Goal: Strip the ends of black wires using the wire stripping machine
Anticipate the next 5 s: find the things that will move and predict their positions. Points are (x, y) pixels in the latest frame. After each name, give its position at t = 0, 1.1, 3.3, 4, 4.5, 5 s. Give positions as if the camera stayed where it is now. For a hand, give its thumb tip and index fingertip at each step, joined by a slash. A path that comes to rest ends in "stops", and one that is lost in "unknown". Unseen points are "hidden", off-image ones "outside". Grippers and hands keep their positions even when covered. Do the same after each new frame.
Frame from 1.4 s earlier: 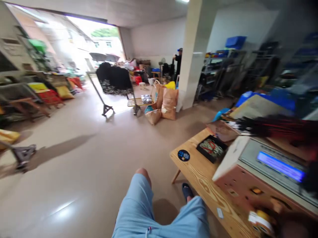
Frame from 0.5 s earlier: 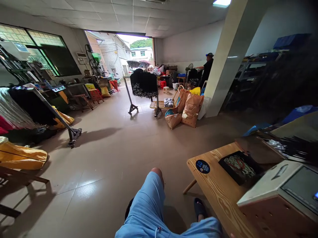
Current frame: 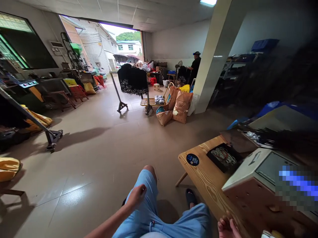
bundle of black wires: (143, 190) (153, 199) (176, 196) (180, 202) (180, 188) (187, 201)
black wire: hidden hidden (227, 189) (227, 190) (195, 199) hidden
left hand: (145, 191)/(146, 195) (157, 196)/(157, 198) (178, 206)/(176, 206) (180, 211)/(179, 214) (184, 193)/(184, 196) (191, 203)/(189, 209)
right hand: (230, 219)/(229, 214) (241, 213)/(245, 213) (247, 210)/(247, 206) (249, 208)/(243, 201) (190, 197)/(185, 197) (189, 213)/(190, 213)

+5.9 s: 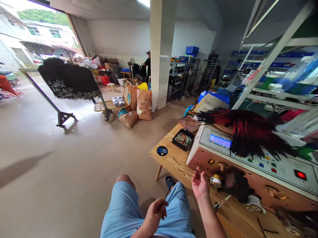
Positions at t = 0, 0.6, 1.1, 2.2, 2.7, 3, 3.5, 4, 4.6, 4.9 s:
bundle of black wires: (163, 202) (157, 187) (158, 189) (162, 197) (162, 191) (162, 186) (162, 194) (166, 196) (165, 195) (158, 183)
black wire: (196, 171) (167, 191) hidden hidden hidden hidden hidden hidden hidden hidden
black wire: hidden hidden hidden (188, 176) (170, 199) (160, 210) hidden hidden hidden hidden
left hand: (168, 206)/(167, 209) (161, 189)/(160, 196) (161, 190)/(160, 199) (163, 199)/(164, 208) (165, 191)/(163, 198) (165, 188)/(165, 190) (165, 199)/(164, 199) (168, 202)/(165, 210) (167, 201)/(165, 201) (164, 189)/(162, 192)
right hand: (203, 171)/(199, 168) (164, 193)/(161, 196) (167, 197)/(168, 196) (183, 175)/(180, 175) (158, 210)/(159, 217) (158, 227)/(157, 234) (193, 176)/(192, 171) (200, 168)/(197, 166) (194, 168)/(187, 168) unknown

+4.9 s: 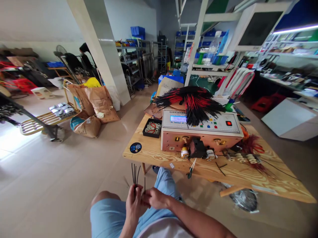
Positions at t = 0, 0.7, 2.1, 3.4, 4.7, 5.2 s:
black wire: hidden hidden hidden hidden (161, 153) (160, 160)
left hand: (142, 187)/(142, 190) (139, 190)/(142, 193) (142, 186)/(143, 194) (145, 182)/(144, 184) (142, 188)/(142, 192) (142, 188)/(143, 191)

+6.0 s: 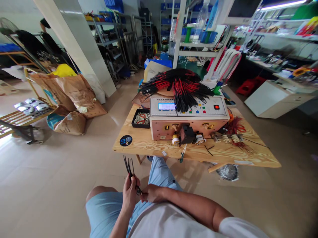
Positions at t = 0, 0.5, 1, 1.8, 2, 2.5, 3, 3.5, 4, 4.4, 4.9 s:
bundle of black wires: (132, 177) (125, 181) (127, 182) (131, 177) (131, 176) (129, 185) (132, 184) (125, 175) (128, 176) (131, 179) (133, 182)
black wire: hidden (155, 144) (155, 148) (139, 186) (139, 182) hidden hidden hidden hidden hidden hidden
black wire: hidden hidden hidden hidden hidden (156, 145) (158, 144) (141, 176) hidden hidden hidden
left hand: (135, 176)/(136, 180) (130, 181)/(131, 180) (131, 183)/(134, 183) unknown
right hand: (143, 198)/(144, 201) (160, 143)/(160, 142) (158, 144)/(156, 145) (141, 200)/(141, 205) (141, 199)/(142, 201) (160, 142)/(159, 141) (160, 140)/(158, 143) (136, 184)/(138, 189) (149, 166)/(150, 161) (162, 139)/(159, 139) (158, 139)/(154, 142)

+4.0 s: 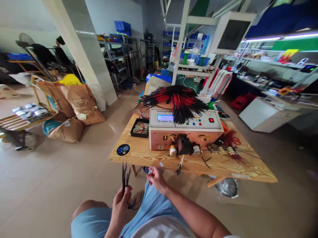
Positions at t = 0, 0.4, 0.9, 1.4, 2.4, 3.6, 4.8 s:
bundle of black wires: (124, 186) (126, 190) (129, 194) (125, 184) (124, 191) (123, 188) (120, 194)
black wire: hidden (152, 151) (154, 152) (143, 176) hidden hidden hidden
black wire: hidden hidden hidden hidden (151, 154) (138, 188) hidden
left hand: (130, 187)/(132, 190) (131, 192)/(133, 195) (134, 196)/(137, 194) (130, 185)/(133, 191) (127, 190)/(130, 192) (129, 185)/(130, 186) (124, 191)/(127, 198)
right hand: (146, 177)/(147, 172) (160, 149)/(157, 148) (156, 149)/(152, 151) (133, 189)/(133, 196) (157, 155)/(158, 152) (134, 198)/(137, 204) (163, 151)/(160, 150)

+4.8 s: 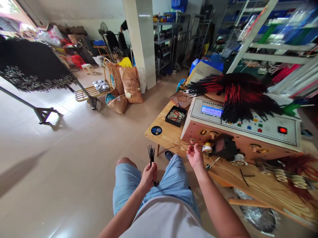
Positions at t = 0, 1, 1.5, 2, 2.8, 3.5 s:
black wire: (189, 145) (162, 168) hidden hidden hidden hidden
black wire: hidden hidden hidden (186, 144) (161, 166) hidden
left hand: (155, 162)/(155, 169) (163, 162)/(162, 166) (160, 163)/(160, 168) (159, 163)/(159, 168) (163, 161)/(161, 162) (157, 163)/(159, 168)
right hand: (196, 144)/(192, 142) (160, 177)/(160, 182) (188, 149)/(188, 148) (194, 141)/(191, 142) (157, 182)/(159, 188) (194, 147)/(193, 145)

